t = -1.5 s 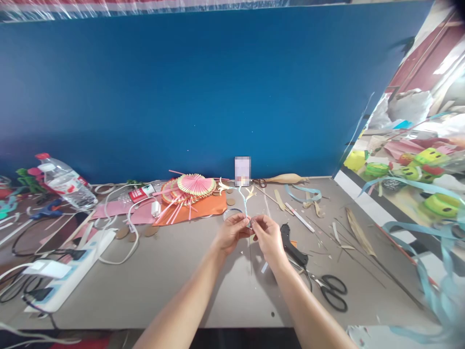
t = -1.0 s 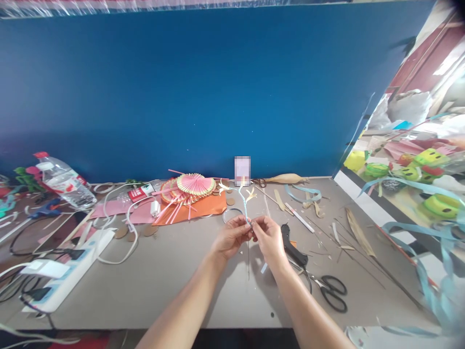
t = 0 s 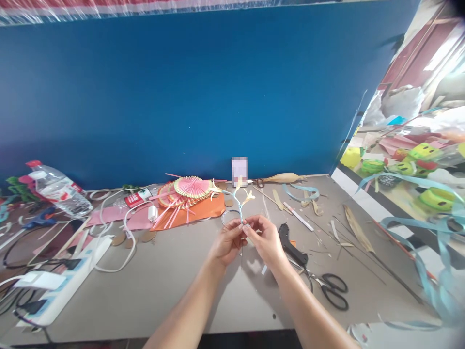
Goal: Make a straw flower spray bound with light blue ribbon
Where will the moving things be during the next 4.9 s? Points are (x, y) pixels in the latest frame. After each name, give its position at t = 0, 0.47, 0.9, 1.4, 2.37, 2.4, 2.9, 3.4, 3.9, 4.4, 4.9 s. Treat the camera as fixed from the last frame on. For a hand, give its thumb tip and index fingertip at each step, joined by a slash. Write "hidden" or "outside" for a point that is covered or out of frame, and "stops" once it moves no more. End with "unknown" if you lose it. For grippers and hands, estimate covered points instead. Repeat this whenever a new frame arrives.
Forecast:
straw flower spray with light blue ribbon: (240, 211) (240, 211) (242, 210) (255, 208) (248, 210) (248, 210) (253, 209) (255, 206) (257, 208) (255, 207) (253, 209)
left hand: (244, 226)/(243, 224) (243, 228)/(240, 224) (244, 227)/(243, 219) (251, 228)/(249, 229) (249, 228)/(247, 232) (249, 228)/(248, 232) (252, 226)/(250, 229) (252, 228)/(250, 231) (251, 226)/(249, 229) (249, 224)/(248, 231) (250, 226)/(248, 223)

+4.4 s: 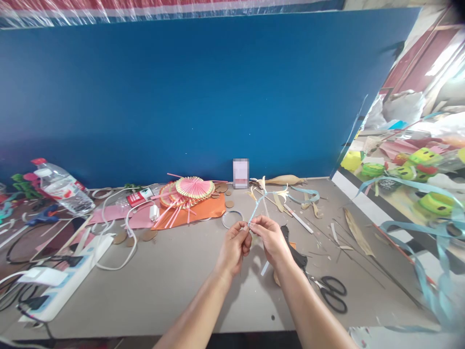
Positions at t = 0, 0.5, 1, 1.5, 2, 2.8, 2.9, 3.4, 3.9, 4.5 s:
straw flower spray with light blue ribbon: (256, 208) (254, 210) (241, 208) (237, 209) (238, 209) (240, 210) (241, 210) (241, 211) (237, 212) (237, 214)
left hand: (249, 225)/(248, 232) (250, 227)/(248, 223) (248, 223)/(247, 222) (246, 222)/(245, 224) (246, 224)/(244, 225) (245, 228)/(244, 226) (247, 228)/(246, 225) (247, 229)/(247, 226) (247, 227)/(248, 231) (246, 228)/(248, 230)
right hand: (251, 226)/(254, 227) (253, 228)/(253, 229) (250, 231)/(251, 235) (250, 229)/(250, 234) (248, 232)/(250, 235) (249, 232)/(251, 237) (249, 230)/(251, 237) (248, 231)/(251, 238) (249, 229)/(251, 234) (251, 229)/(253, 233)

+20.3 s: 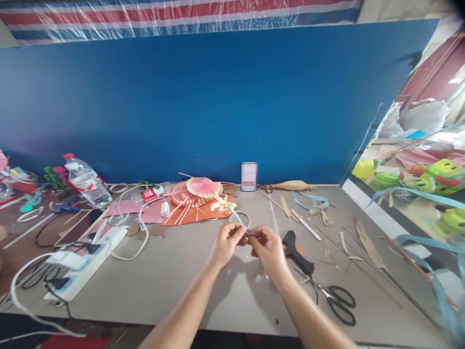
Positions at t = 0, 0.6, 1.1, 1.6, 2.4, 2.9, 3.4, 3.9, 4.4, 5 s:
left hand: (246, 227)/(247, 234) (246, 227)/(246, 229) (246, 229)/(246, 231) (244, 227)/(243, 229) (244, 228)/(244, 231) (244, 228)/(243, 233) (247, 226)/(245, 231) (246, 217)/(243, 220) (247, 219)/(244, 223) (250, 222)/(248, 226)
right hand: (251, 236)/(249, 235) (252, 237)/(248, 238) (250, 234)/(249, 239) (250, 232)/(250, 239) (249, 231)/(251, 238) (247, 240)/(248, 240) (247, 242)/(248, 244) (258, 233)/(259, 231) (254, 232)/(252, 235) (255, 233)/(254, 236)

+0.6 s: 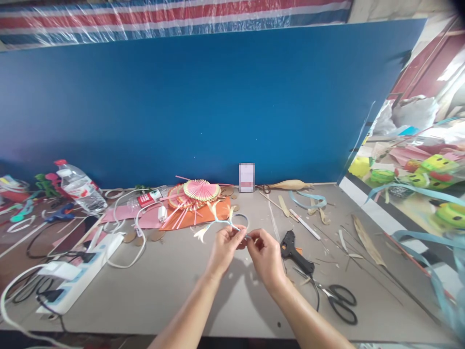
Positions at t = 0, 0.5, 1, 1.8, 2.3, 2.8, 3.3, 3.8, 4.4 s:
straw flower spray with light blue ribbon: (230, 223) (231, 222) (231, 220) (233, 220) (234, 217) (237, 215) (235, 211) (234, 214) (236, 216)
left hand: (245, 230)/(245, 231) (245, 231)/(245, 233) (242, 229)/(242, 232) (243, 230)/(243, 233) (243, 231)/(241, 235) (246, 229)/(243, 234) (244, 219)/(241, 222) (246, 221)/(243, 225) (248, 224)/(247, 228)
right hand: (251, 240)/(248, 241) (249, 236)/(249, 241) (249, 234)/(250, 241) (248, 234)/(250, 240) (246, 242)/(247, 242) (247, 244)/(247, 247) (257, 235)/(258, 233) (252, 234)/(251, 237) (254, 235)/(253, 238)

